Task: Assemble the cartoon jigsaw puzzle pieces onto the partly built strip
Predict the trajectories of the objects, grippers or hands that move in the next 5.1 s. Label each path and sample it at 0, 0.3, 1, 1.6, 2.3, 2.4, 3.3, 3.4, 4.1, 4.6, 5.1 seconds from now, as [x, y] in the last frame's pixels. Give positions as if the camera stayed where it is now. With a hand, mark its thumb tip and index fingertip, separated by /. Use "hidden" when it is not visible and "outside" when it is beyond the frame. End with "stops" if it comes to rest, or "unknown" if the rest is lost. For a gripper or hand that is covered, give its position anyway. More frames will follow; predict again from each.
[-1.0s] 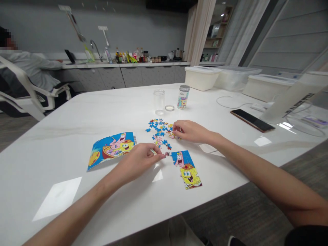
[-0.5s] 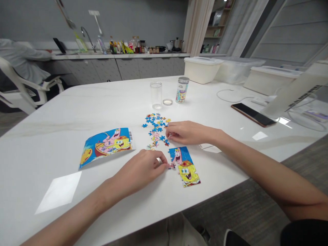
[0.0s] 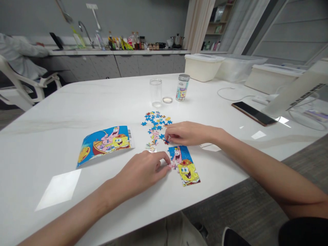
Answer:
pink patterned puzzle piece: [174, 166] [168, 160] [161, 158] [160, 158] [162, 161] [157, 155] stops
left hand: [170, 166]/[168, 167] [165, 162]/[162, 159] [156, 157]/[153, 156] [153, 158]/[152, 159] [155, 160]/[152, 162] [151, 156]/[150, 157] [152, 155]/[151, 151] [151, 151]/[149, 148] [146, 139]/[145, 139] stops
right hand: [171, 140]/[168, 143] [172, 127]/[171, 131] [173, 126]/[174, 129] [175, 126]/[176, 130] [179, 123]/[179, 126] [175, 126]/[176, 128] stops

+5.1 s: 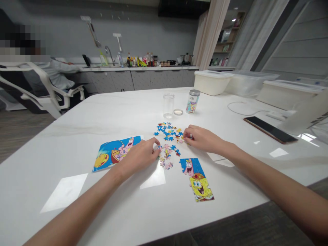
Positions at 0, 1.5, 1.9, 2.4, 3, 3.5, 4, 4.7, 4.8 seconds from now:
blue and pink puzzle piece: hidden [182, 179] [182, 179] [182, 180] [182, 183] [179, 184] [180, 187] [182, 182] [183, 180]
left hand: [159, 149]/[159, 147] [179, 174]/[180, 179] [178, 182]/[180, 177] [178, 185]/[179, 180] [176, 184]/[180, 184] [172, 185]/[179, 181] [179, 191]/[175, 184] [179, 184]/[177, 182] [179, 182]/[177, 180]
right hand: [186, 138]/[185, 140] [191, 175]/[192, 169] [192, 176]/[192, 168] [192, 176]/[192, 169] [192, 175]/[192, 169] [192, 176]/[192, 169] [192, 176]/[192, 169] [190, 170]/[191, 168] [190, 167]/[192, 168]

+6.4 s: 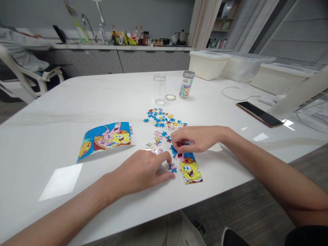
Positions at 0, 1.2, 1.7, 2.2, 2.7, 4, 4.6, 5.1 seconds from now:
left hand: [169, 174]/[167, 167] [168, 171]/[169, 167] [169, 171]/[165, 167] [167, 172]/[165, 168] [168, 173]/[166, 169] [163, 167]/[166, 167] stops
right hand: [179, 152]/[182, 153] [179, 152]/[182, 153] [179, 153]/[182, 154] [179, 153]/[182, 153] [180, 152]/[182, 154] [176, 138]/[184, 141] [175, 131]/[184, 135] [175, 132]/[183, 137]

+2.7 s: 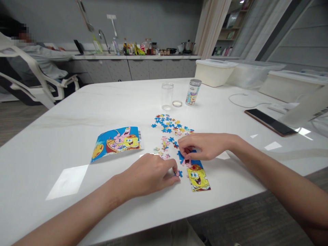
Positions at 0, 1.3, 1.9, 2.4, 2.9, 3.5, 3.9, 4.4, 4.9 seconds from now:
blue and pink puzzle piece: [179, 174] [178, 171] [178, 171] [177, 170] [176, 171] [176, 173] [175, 173] [175, 172] [171, 165]
left hand: [175, 179]/[173, 175] [171, 172]/[173, 172] [171, 171]/[173, 169] [172, 172]/[174, 170] [171, 176]/[173, 173] [172, 174]/[170, 176] [169, 175]/[170, 177] [168, 174]/[169, 177] [164, 165]/[165, 168]
right hand: [187, 158]/[189, 160] [184, 144]/[191, 147] [183, 137]/[192, 142] [183, 138]/[191, 143] [182, 138]/[190, 144] [182, 139]/[191, 144] [182, 139]/[191, 144] [191, 126]/[195, 134] [194, 125]/[195, 132]

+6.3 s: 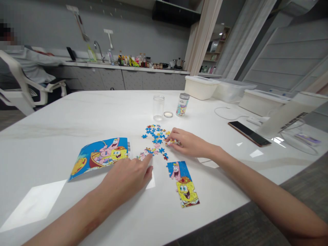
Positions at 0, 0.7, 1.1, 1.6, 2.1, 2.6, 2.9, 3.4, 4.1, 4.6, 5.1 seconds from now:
plain pink puzzle piece: [168, 143] [163, 145] [165, 144] [170, 147] [167, 160] [168, 169] [165, 175] [164, 179] [171, 186] [173, 188] [173, 189]
left hand: [147, 166]/[146, 160] [148, 165]/[148, 162] [148, 166]/[149, 160] [148, 166]/[148, 161] [156, 171]/[155, 163] [164, 172]/[163, 171] [161, 178]/[161, 178] [160, 180]/[161, 178] [167, 187]/[166, 185] [167, 189]/[165, 191] [165, 190]/[165, 190]
right hand: [172, 144]/[167, 143] [165, 147]/[159, 147] [166, 146]/[162, 146] [174, 150]/[170, 150] [168, 161]/[167, 161] [169, 167]/[168, 168] [169, 169]/[167, 170] [172, 162]/[169, 164] [175, 166]/[171, 169] stops

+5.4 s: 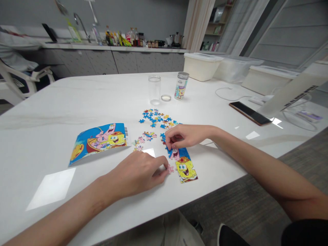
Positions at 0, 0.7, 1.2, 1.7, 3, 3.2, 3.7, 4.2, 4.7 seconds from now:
plain pink puzzle piece: [171, 169] [171, 164] stops
left hand: [165, 170]/[165, 170] [163, 167]/[163, 164] [164, 165]/[166, 164] [166, 168]/[167, 166] [160, 171]/[163, 170] [160, 171]/[164, 169] [153, 167]/[148, 171] [142, 156]/[136, 163] [136, 152]/[132, 159]
right hand: [173, 149]/[171, 152] [173, 148]/[170, 152] [173, 148]/[171, 152] [173, 148]/[170, 152] [171, 150]/[171, 152] [171, 150]/[171, 153] [172, 123]/[170, 125] [174, 125]/[174, 126] [174, 124]/[173, 125]

